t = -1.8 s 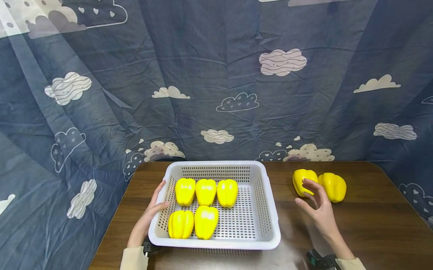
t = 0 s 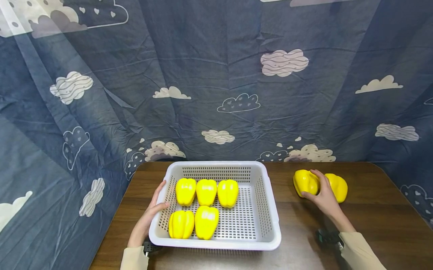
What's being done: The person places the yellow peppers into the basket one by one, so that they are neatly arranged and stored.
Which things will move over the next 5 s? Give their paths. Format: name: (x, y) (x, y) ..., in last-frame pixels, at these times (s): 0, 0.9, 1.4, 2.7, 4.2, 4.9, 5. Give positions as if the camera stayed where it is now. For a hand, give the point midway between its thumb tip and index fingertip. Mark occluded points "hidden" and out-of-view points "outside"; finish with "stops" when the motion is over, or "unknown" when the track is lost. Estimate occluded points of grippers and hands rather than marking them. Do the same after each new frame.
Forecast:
yellow bell pepper: (306, 183) (305, 183) (302, 182) (289, 185) (251, 205) (237, 216) (236, 217)
right hand: (312, 181) (310, 183) (307, 180) (295, 183) (255, 203) (240, 213) (239, 214)

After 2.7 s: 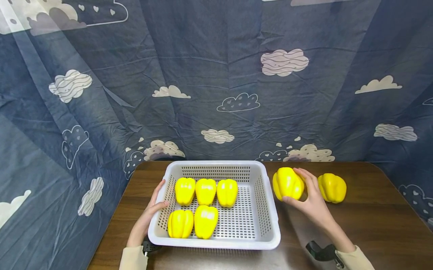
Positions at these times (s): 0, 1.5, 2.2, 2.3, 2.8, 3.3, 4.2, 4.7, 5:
yellow bell pepper: (288, 184) (251, 205) (236, 216) (235, 217) (233, 219) (230, 223) stops
right hand: (294, 182) (255, 203) (239, 213) (238, 214) (234, 216) (235, 217) (263, 197) (279, 191) (288, 191)

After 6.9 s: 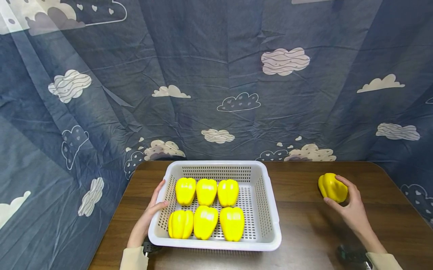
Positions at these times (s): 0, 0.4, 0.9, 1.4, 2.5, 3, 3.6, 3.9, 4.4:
yellow bell pepper: (333, 187) (333, 187) (333, 187) (332, 187) (325, 184) (314, 183) (300, 182) (290, 183) (272, 187)
right hand: (335, 186) (338, 186) (337, 184) (336, 184) (330, 180) (319, 179) (305, 179) (296, 180) (277, 185)

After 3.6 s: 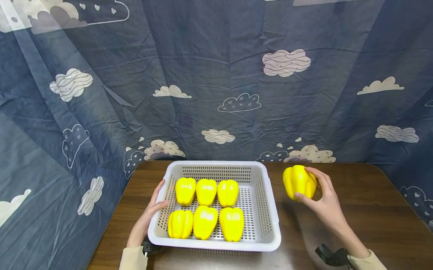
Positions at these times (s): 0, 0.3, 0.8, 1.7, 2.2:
yellow bell pepper: (300, 183) (290, 184) (272, 187) (254, 197) (249, 205)
right hand: (305, 180) (296, 181) (277, 185) (257, 195) (256, 197)

